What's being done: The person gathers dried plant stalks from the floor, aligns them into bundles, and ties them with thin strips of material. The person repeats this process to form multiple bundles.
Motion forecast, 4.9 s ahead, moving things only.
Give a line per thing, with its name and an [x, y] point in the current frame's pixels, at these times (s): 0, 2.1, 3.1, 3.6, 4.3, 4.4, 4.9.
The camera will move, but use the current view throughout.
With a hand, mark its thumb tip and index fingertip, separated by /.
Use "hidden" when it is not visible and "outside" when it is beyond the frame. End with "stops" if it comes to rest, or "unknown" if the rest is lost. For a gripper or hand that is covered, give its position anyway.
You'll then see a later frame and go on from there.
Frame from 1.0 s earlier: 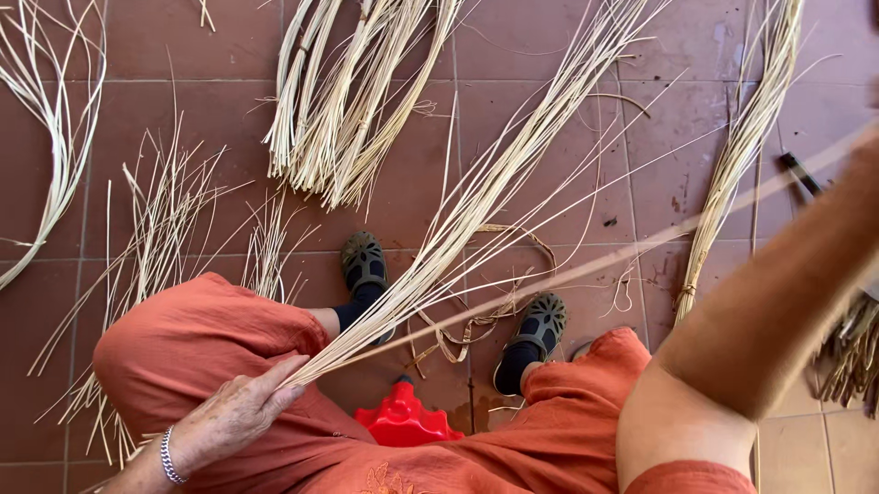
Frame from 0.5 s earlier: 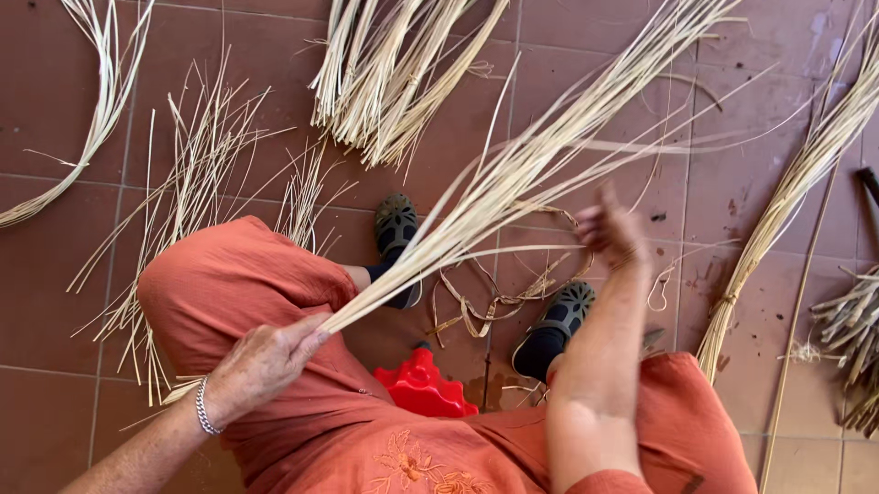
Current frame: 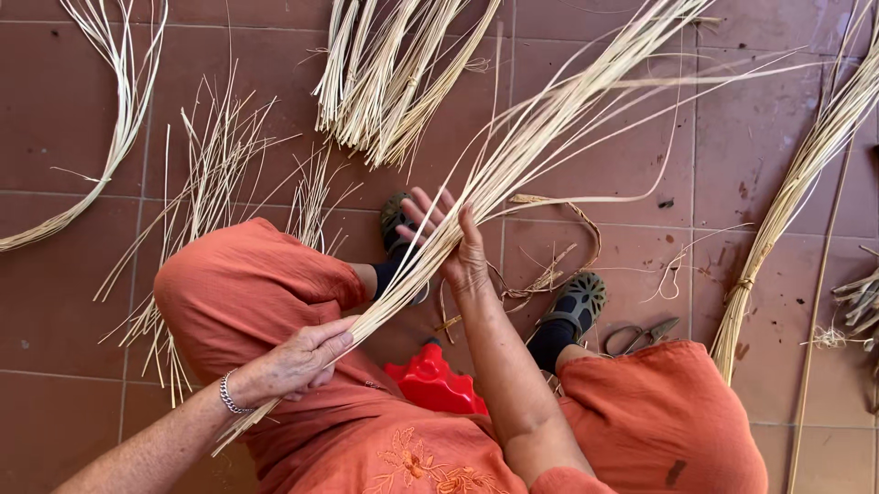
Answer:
long bundle of pale stalks with fanned tips: [488, 189] [603, 45] [699, 124] [639, 173] [736, 105] [729, 107] [632, 180]
left hand: [351, 336]/[368, 316] [524, 168]/[521, 161] [436, 262]/[436, 249] [386, 209]/[376, 197] [443, 174]/[430, 180] [467, 176]/[446, 188] [531, 222]/[519, 247]
right hand: [471, 209]/[438, 188] outside outside outside outside outside [585, 223]/[566, 220]

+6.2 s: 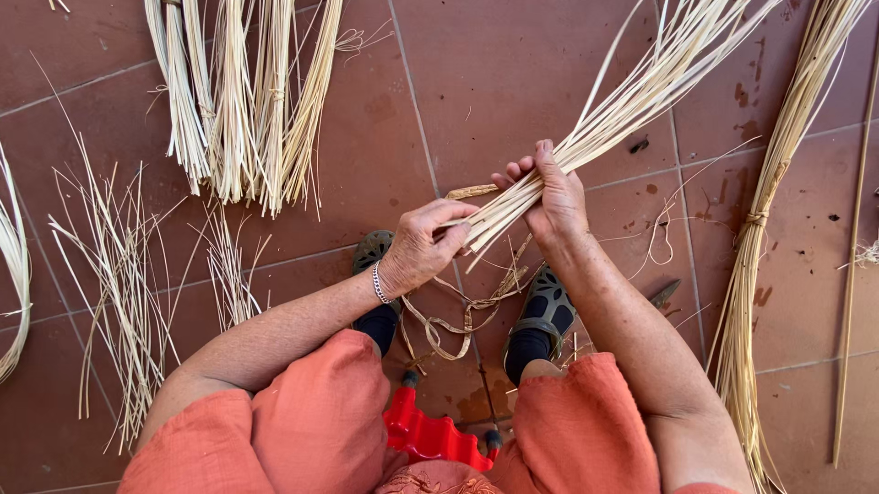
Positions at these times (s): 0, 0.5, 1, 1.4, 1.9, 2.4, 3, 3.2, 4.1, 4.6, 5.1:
long bundle of pale stalks with fanned tips: [618, 121] [630, 100] [631, 92] [636, 93] [597, 111] [602, 132] [566, 147] [563, 138] [541, 131] [570, 110] [606, 118]
short dark brown tying strip: hidden hidden hidden hidden hidden hidden hidden hidden hidden [484, 221] [481, 180]
left hand: [467, 228]/[478, 210] [470, 188]/[475, 167] [469, 173]/[492, 168] [505, 218]/[511, 179] [524, 211]/[515, 194] [510, 205]/[519, 202] [487, 198]/[491, 175] [486, 193]/[474, 196] [457, 176]/[450, 201] [451, 180]/[449, 199] [467, 191]/[477, 186]
right hand: [547, 144]/[539, 153] [559, 125]/[542, 140] [570, 119]/[551, 129] [569, 121]/[548, 135] [557, 131]/[541, 144] [586, 143]/[567, 131] [513, 162]/[511, 168] [507, 157]/[498, 155] [483, 256]/[457, 247] [484, 232]/[485, 219] [492, 215]/[503, 209]

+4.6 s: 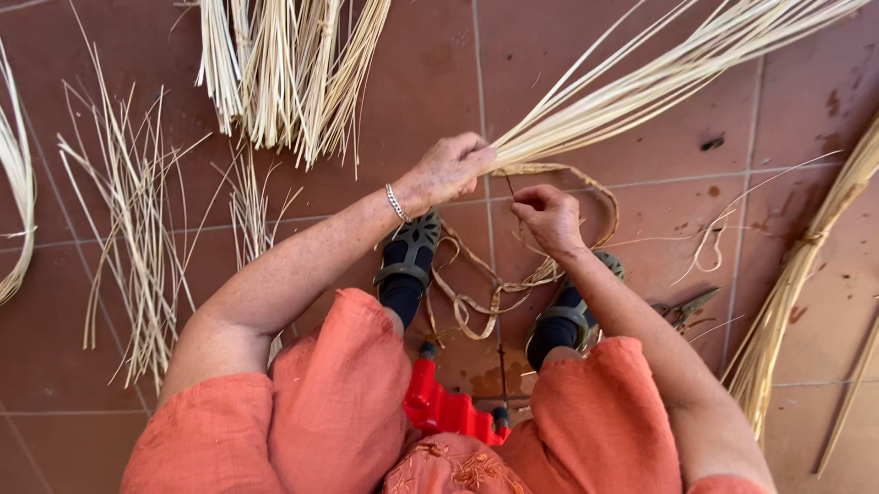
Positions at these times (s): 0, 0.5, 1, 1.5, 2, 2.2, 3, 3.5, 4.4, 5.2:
long bundle of pale stalks with fanned tips: [639, 93] [674, 108] [659, 116] [693, 93] [724, 68] [710, 72] [708, 80] [693, 92] [699, 82] [709, 83]
short dark brown tying strip: [514, 196] [523, 155] [529, 153] [530, 162] [546, 159] [543, 167] [548, 175] [547, 178] [538, 190] [549, 204]
left hand: [494, 152]/[487, 171] [509, 166]/[517, 161] [517, 168]/[519, 164] [520, 173]/[519, 156] [536, 164]/[531, 153] [539, 165]/[535, 155] [541, 183]/[542, 168] [533, 191]/[528, 181] [517, 192]/[501, 192] [543, 206]/[552, 196]
right hand: [512, 208]/[514, 195] [528, 194]/[540, 188] [534, 186]/[533, 174] [533, 170]/[537, 161] [548, 165]/[551, 157] [546, 173]/[549, 161] [556, 178]/[553, 180] [552, 185]/[548, 182] [549, 201]/[548, 194] [557, 217]/[561, 211]

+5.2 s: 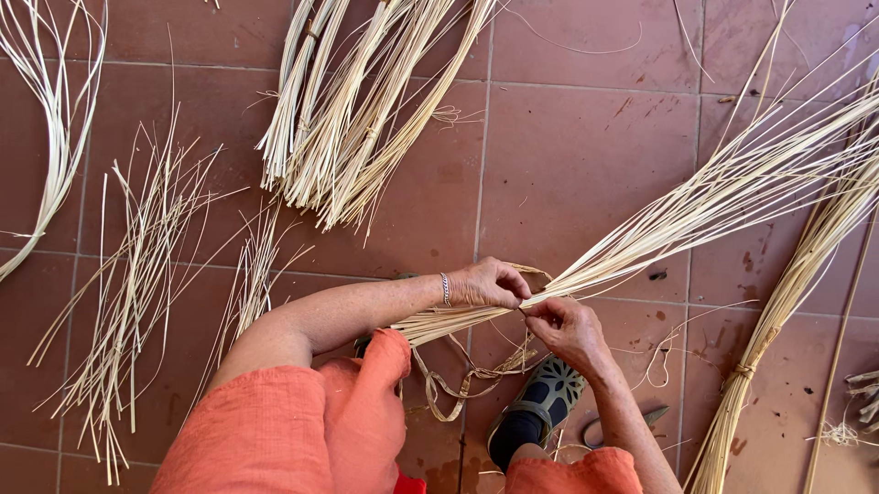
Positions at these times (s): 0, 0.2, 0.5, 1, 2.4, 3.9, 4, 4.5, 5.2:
long bundle of pale stalks with fanned tips: [659, 231] [660, 230] [661, 230] [659, 228] [652, 227] [659, 244] [652, 250] [657, 248] [648, 240]
short dark brown tying strip: [523, 306] [529, 304] [528, 288] [532, 284] [523, 294] [532, 330] [536, 336] [536, 345] hidden
thick tied bundle of pale stalks: [374, 117] [374, 117] [374, 117] [374, 117] [374, 117] [374, 117] [374, 117] [378, 92] [304, 77]
left hand: [518, 307]/[526, 299] [525, 316]/[523, 304] [524, 297]/[528, 277] [526, 298]/[531, 265] [508, 295]/[507, 291] [479, 247]/[477, 248] [446, 199]/[441, 197] [383, 159]/[376, 148] [313, 131]/[305, 122]
right hand: [529, 318]/[533, 314] [530, 304]/[533, 302] [526, 306]/[536, 279] [531, 295]/[541, 283] [525, 291]/[519, 299] [551, 326]/[550, 332] [554, 340]/[552, 341] [540, 351]/[545, 344] [447, 276]/[473, 214]

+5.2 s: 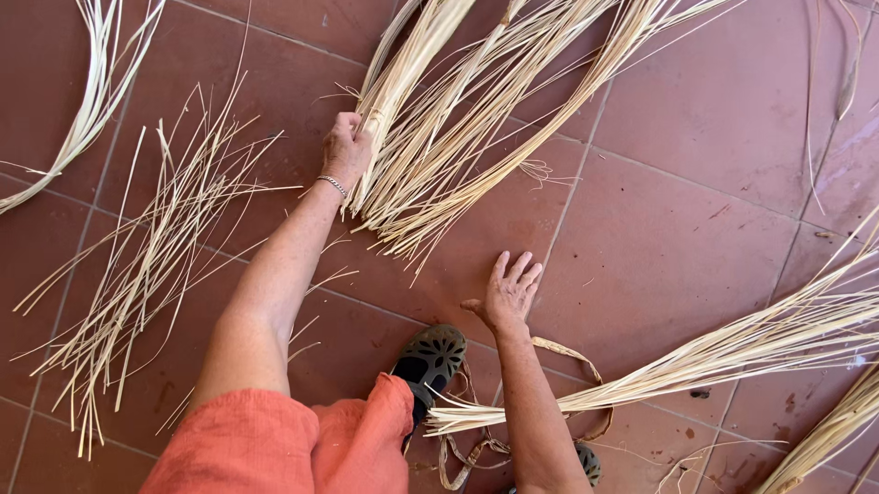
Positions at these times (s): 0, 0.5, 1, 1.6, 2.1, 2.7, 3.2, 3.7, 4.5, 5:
loose bunch of straw-coloured stalks: [467, 110] [467, 110] [467, 110] [467, 110] [467, 110] [467, 110] [467, 110] [475, 85] [522, 73] [527, 113]
thick tied bundle of pale stalks: [391, 93] [364, 99] stops
slim curved tied bundle of stalks: [543, 134] [543, 134] [543, 134] [543, 134] [543, 134] [518, 125] [409, 60] [383, 106] stops
thin short tied bundle of whitish stalks: [474, 62] [474, 62] [453, 50] [372, 33] [392, 31] hidden hidden hidden hidden hidden
left hand: [369, 125]/[362, 113] [432, 158]/[417, 140] [396, 106]/[394, 105] [332, 63]/[331, 55] [485, 202]/[471, 179] [486, 170]/[477, 168] [409, 86]/[393, 108] [413, 161]/[402, 155] [529, 120]/[487, 41] [493, 173]/[475, 89]
right hand: [464, 307]/[508, 253] [460, 314]/[508, 256] [455, 316]/[504, 259] [457, 317]/[506, 259] [454, 317]/[504, 259] [447, 312]/[496, 255] [448, 311]/[497, 255] unknown

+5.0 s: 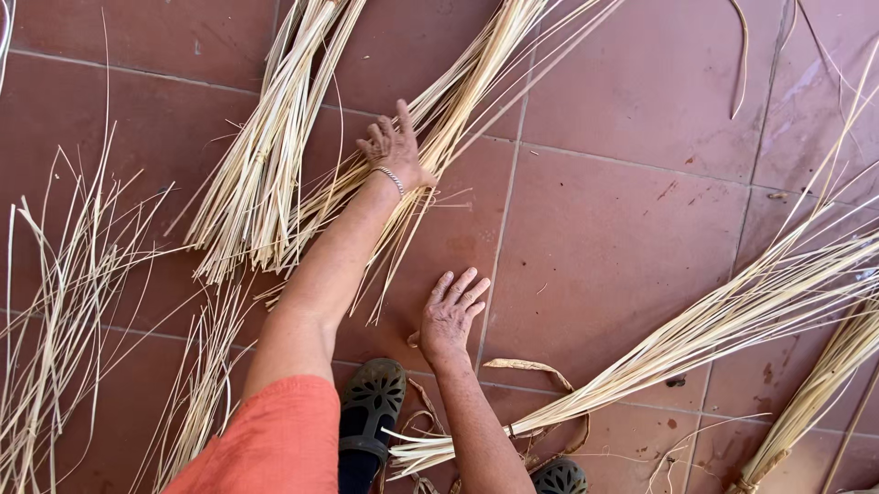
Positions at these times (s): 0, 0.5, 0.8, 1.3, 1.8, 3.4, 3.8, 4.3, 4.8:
loose bunch of straw-coloured stalks: [446, 123] [465, 157] [471, 152] [461, 140] [392, 73] [611, 273] [512, 441] [620, 333] [638, 413]
left hand: [437, 179]/[400, 95] [467, 182]/[459, 171] [480, 180]/[464, 159] [447, 173]/[445, 163] [488, 15]/[480, 21] [550, 308]/[538, 297] [526, 333]/[500, 259] [532, 293]/[521, 262] [508, 382]/[530, 277]
right hand: [411, 343]/[452, 273] [415, 331]/[449, 272] [429, 305]/[446, 265] [413, 320]/[442, 265] [402, 325]/[440, 256] unknown

